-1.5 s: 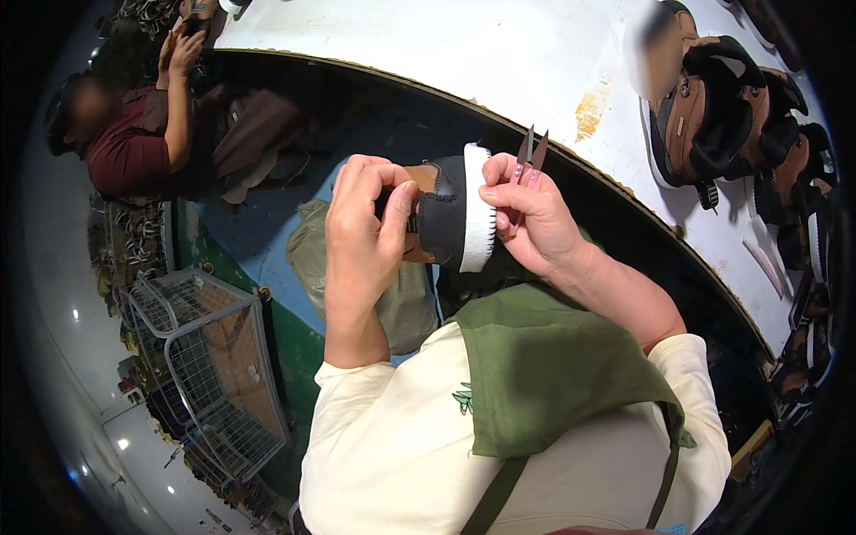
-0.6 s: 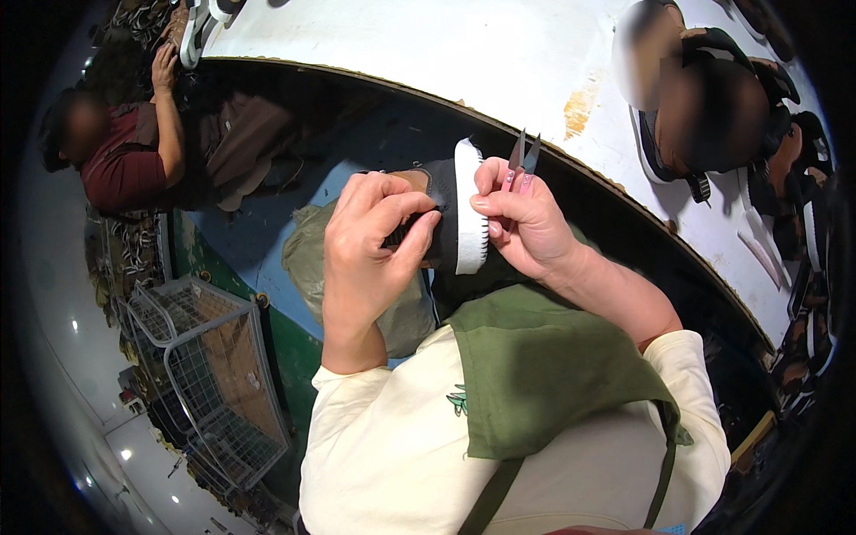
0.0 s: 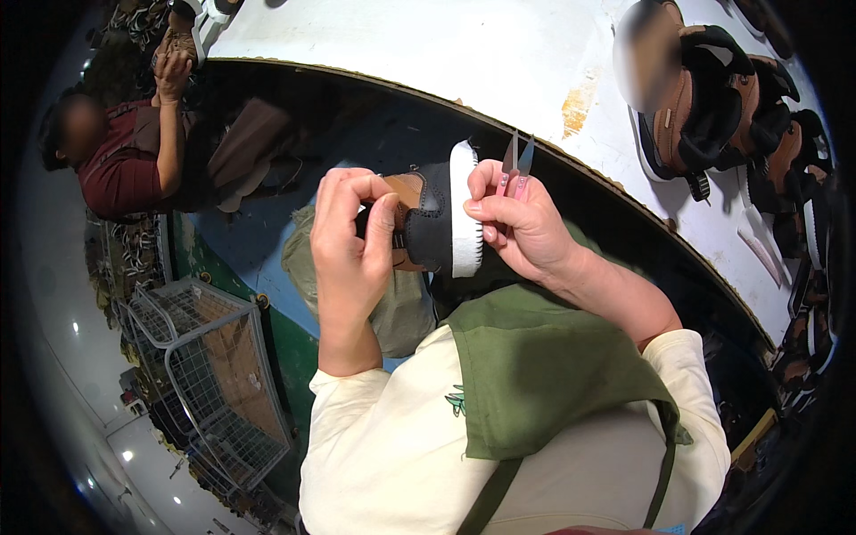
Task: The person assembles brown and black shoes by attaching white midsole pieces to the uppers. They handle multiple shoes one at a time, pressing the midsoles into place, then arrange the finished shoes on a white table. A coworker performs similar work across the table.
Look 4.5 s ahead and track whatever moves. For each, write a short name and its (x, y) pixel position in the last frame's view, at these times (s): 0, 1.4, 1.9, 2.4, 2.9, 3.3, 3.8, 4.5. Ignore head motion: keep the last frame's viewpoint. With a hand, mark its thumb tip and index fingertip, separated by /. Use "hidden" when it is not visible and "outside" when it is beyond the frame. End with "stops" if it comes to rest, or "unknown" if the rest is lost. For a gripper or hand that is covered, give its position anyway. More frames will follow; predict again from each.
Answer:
brown and black high-top shoe with white sole: (421, 217) (420, 223) (421, 214) (389, 158) outside outside outside outside
pink-handled thread snips: (514, 171) (519, 161) (525, 160) (556, 111) (734, 60) (719, 56) (697, 9) outside
left hand: (389, 201)/(381, 201) (345, 188)/(349, 182) (349, 192)/(356, 179) (324, 112)/(324, 88) unknown
right hand: (467, 205)/(478, 197) (489, 179)/(498, 174) (488, 182)/(497, 175) (504, 133)/(515, 121) (713, 18)/outside (697, 26)/outside outside outside

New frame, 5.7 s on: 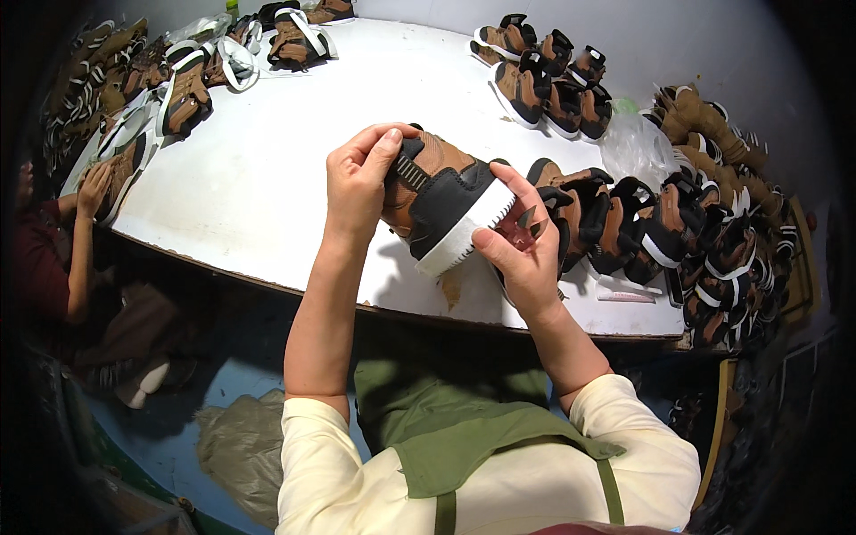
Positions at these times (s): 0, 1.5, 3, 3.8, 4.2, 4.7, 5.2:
brown and black high-top shoe with white sole: (444, 198) (381, 372) (412, 369) stops
pink-handled thread snips: (527, 227) (528, 300) (484, 362) stops
left hand: (395, 130)/(415, 134) (421, 281)/(405, 268) (421, 302)/(414, 310) (421, 304)/(414, 312) unknown
right hand: (475, 233)/(491, 169) (484, 309)/(458, 269) (441, 378)/(433, 373) (447, 371)/(442, 371) (445, 368)/(443, 372) (451, 368)/(459, 367) (450, 374)/(451, 367)

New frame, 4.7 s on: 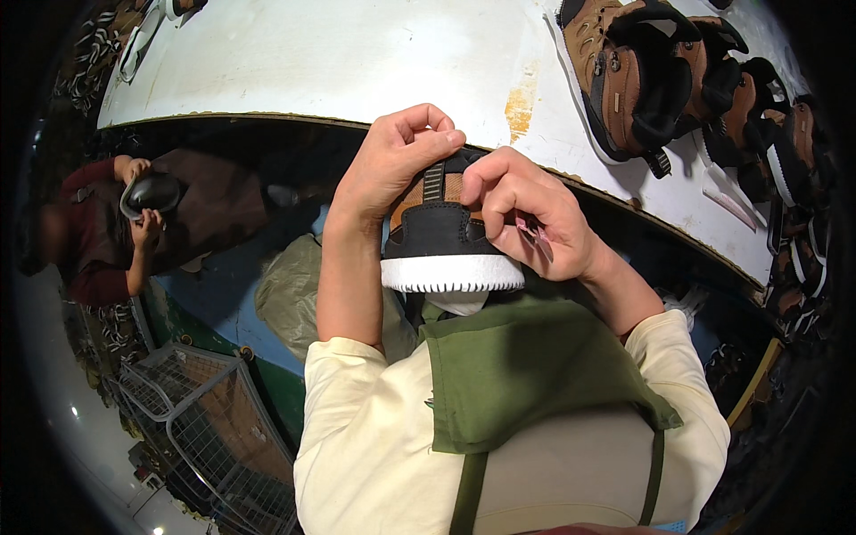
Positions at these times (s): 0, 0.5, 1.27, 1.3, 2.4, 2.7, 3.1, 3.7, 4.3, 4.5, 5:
brown and black high-top shoe with white sole: (441, 222) (442, 224) (455, 244) (452, 250) (434, 23) stops
pink-handled thread snips: (530, 234) (526, 233) hidden hidden (698, 176) stops
curled white sheet of red stickers: (729, 207) (729, 207) (729, 207) (729, 207) (735, 215) (722, 204) (729, 208) (705, 264) (721, 242) (721, 242) (731, 249)
left hand: (460, 133)/(452, 143) (459, 134)/(451, 144) (458, 153)/(447, 140) (449, 154)/(439, 139) (423, 57)/(421, 43) (395, 47)/(398, 37) (653, 212)/(654, 207) (707, 214)/(703, 201) (693, 191)/(688, 186) (692, 191)/(686, 171) (704, 237)/(722, 229)
right hand: (487, 234)/(499, 236) (485, 243)/(487, 233) (513, 272)/(512, 256) (515, 274)/(513, 258) (721, 217)/(723, 200) (729, 219)/(728, 202) (734, 228)/(734, 223) (724, 238)/(709, 211) (706, 238)/(710, 201) (713, 251)/(719, 231) (705, 245)/(715, 235)

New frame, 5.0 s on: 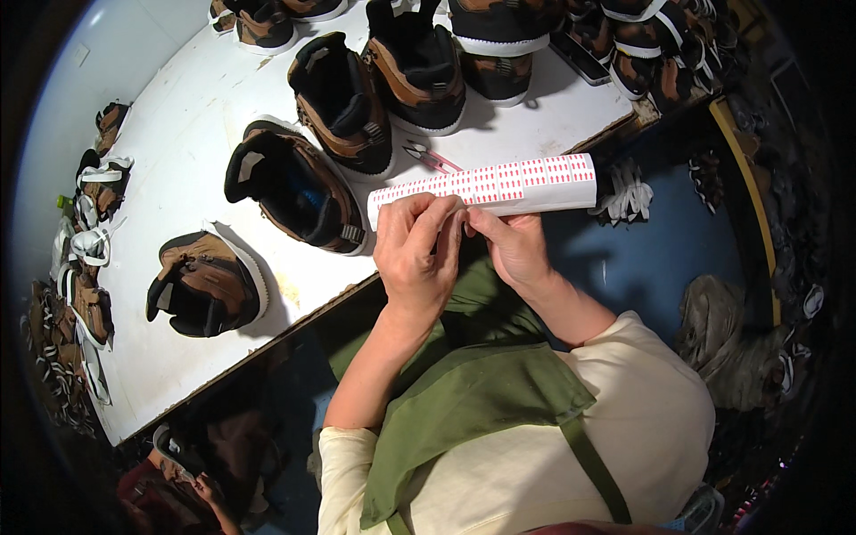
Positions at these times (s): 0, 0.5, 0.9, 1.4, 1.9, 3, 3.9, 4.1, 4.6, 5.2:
brown and black high-top shoe with white sole: (207, 282) (207, 282) (207, 282) (207, 282) (207, 282) (194, 388) (260, 463) (263, 459) (264, 448) (260, 439)
curled white sheet of red stickers: (488, 189) (503, 194) (501, 194) (507, 140) (475, 131) stops
small red and white sticker: hidden hidden hidden hidden hidden hidden (275, 516) (276, 508) (275, 493) (268, 475)
left hand: (457, 214)/(450, 196) (458, 216)/(450, 200) (457, 218)/(451, 206) (459, 250)/(450, 244) (246, 341)/(241, 339) (175, 470)/(174, 466) (276, 524)/(269, 521) (279, 516)/(270, 514) (277, 500)/(265, 500) (274, 489)/(238, 480)
right hand: (472, 213)/(475, 192) (471, 217)/(467, 195) (472, 220)/(467, 196) (517, 146)/(514, 144) (509, 129)/(497, 138) (178, 385)/(198, 406) (257, 468)/(268, 484) (258, 466)/(269, 481) (258, 456)/(271, 472) (262, 451)/(274, 468)

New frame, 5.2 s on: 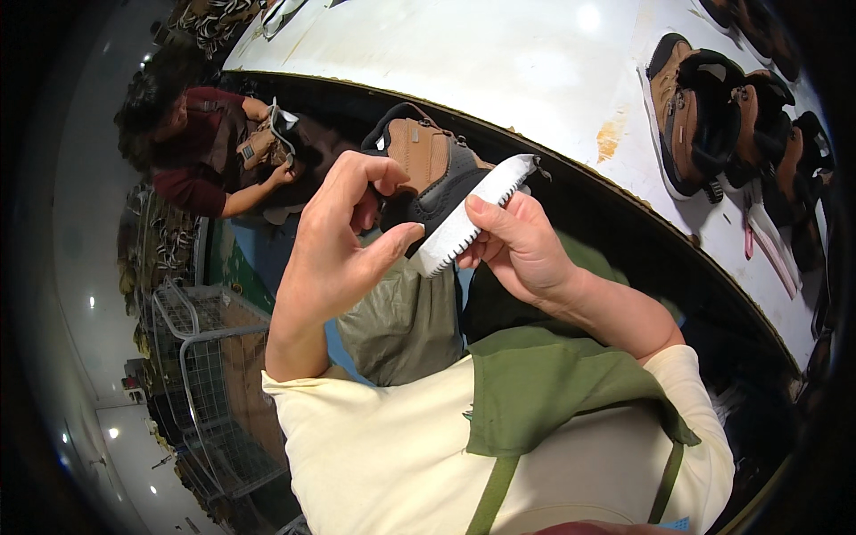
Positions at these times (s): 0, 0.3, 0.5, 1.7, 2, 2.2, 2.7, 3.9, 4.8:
brown and black high-top shoe with white sole: (441, 185) (450, 179) (447, 166) (516, 163) (517, 167) (515, 167) (509, 171) (471, 202) (475, 208)
small red and white sticker: (434, 216) (445, 206) (450, 201) hidden hidden hidden hidden (525, 267) (527, 277)
left hand: (413, 232)/(401, 182) (419, 227)/(405, 175) (416, 224)/(387, 163) (480, 206)/(486, 199) (475, 217)/(488, 207) (477, 216)/(482, 217) (480, 220)/(482, 224) (425, 215)/(406, 227) (443, 233)/(429, 232)
right hand: (476, 196)/(453, 219) (479, 200)/(457, 219) (512, 174)/(488, 189) (590, 178)/(592, 179) (589, 183)/(588, 181) (588, 183)/(582, 178) (588, 189)/(568, 180) (547, 209)/(530, 172) (532, 244)/(528, 216)

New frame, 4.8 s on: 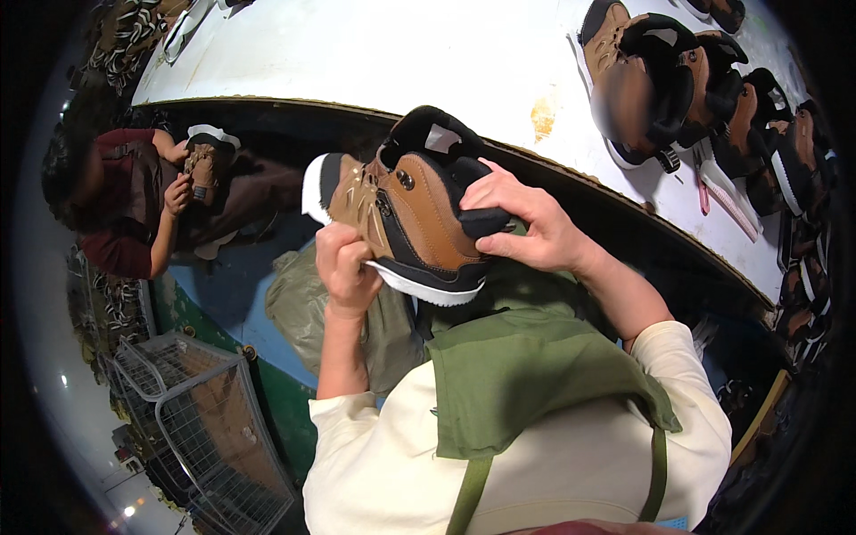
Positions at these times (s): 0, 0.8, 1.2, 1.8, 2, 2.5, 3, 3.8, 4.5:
brown and black high-top shoe with white sole: (408, 214) (423, 257) (423, 266) (429, 259) (442, 258) (450, 280) (455, 279) (426, 246) (447, 240)
small red and white sticker: (480, 282) hidden hidden (496, 312) (487, 320) (467, 337) (474, 338) hidden hidden
left hand: (379, 248)/(364, 253) (486, 285)/(454, 235) (482, 283)/(446, 250) (461, 278)/(445, 255) (441, 300)/(437, 270) (409, 315)/(402, 297) (421, 317)/(410, 296) (504, 316)/(502, 310) (510, 327)/(504, 309)
right hand: (480, 249)/(470, 219) (484, 278)/(475, 262) (482, 275)/(476, 269) (475, 283)/(468, 268) (455, 297)/(449, 275) (462, 259)/(424, 240) (470, 264)/(457, 245) (472, 180)/(462, 177) (473, 173)/(467, 174)

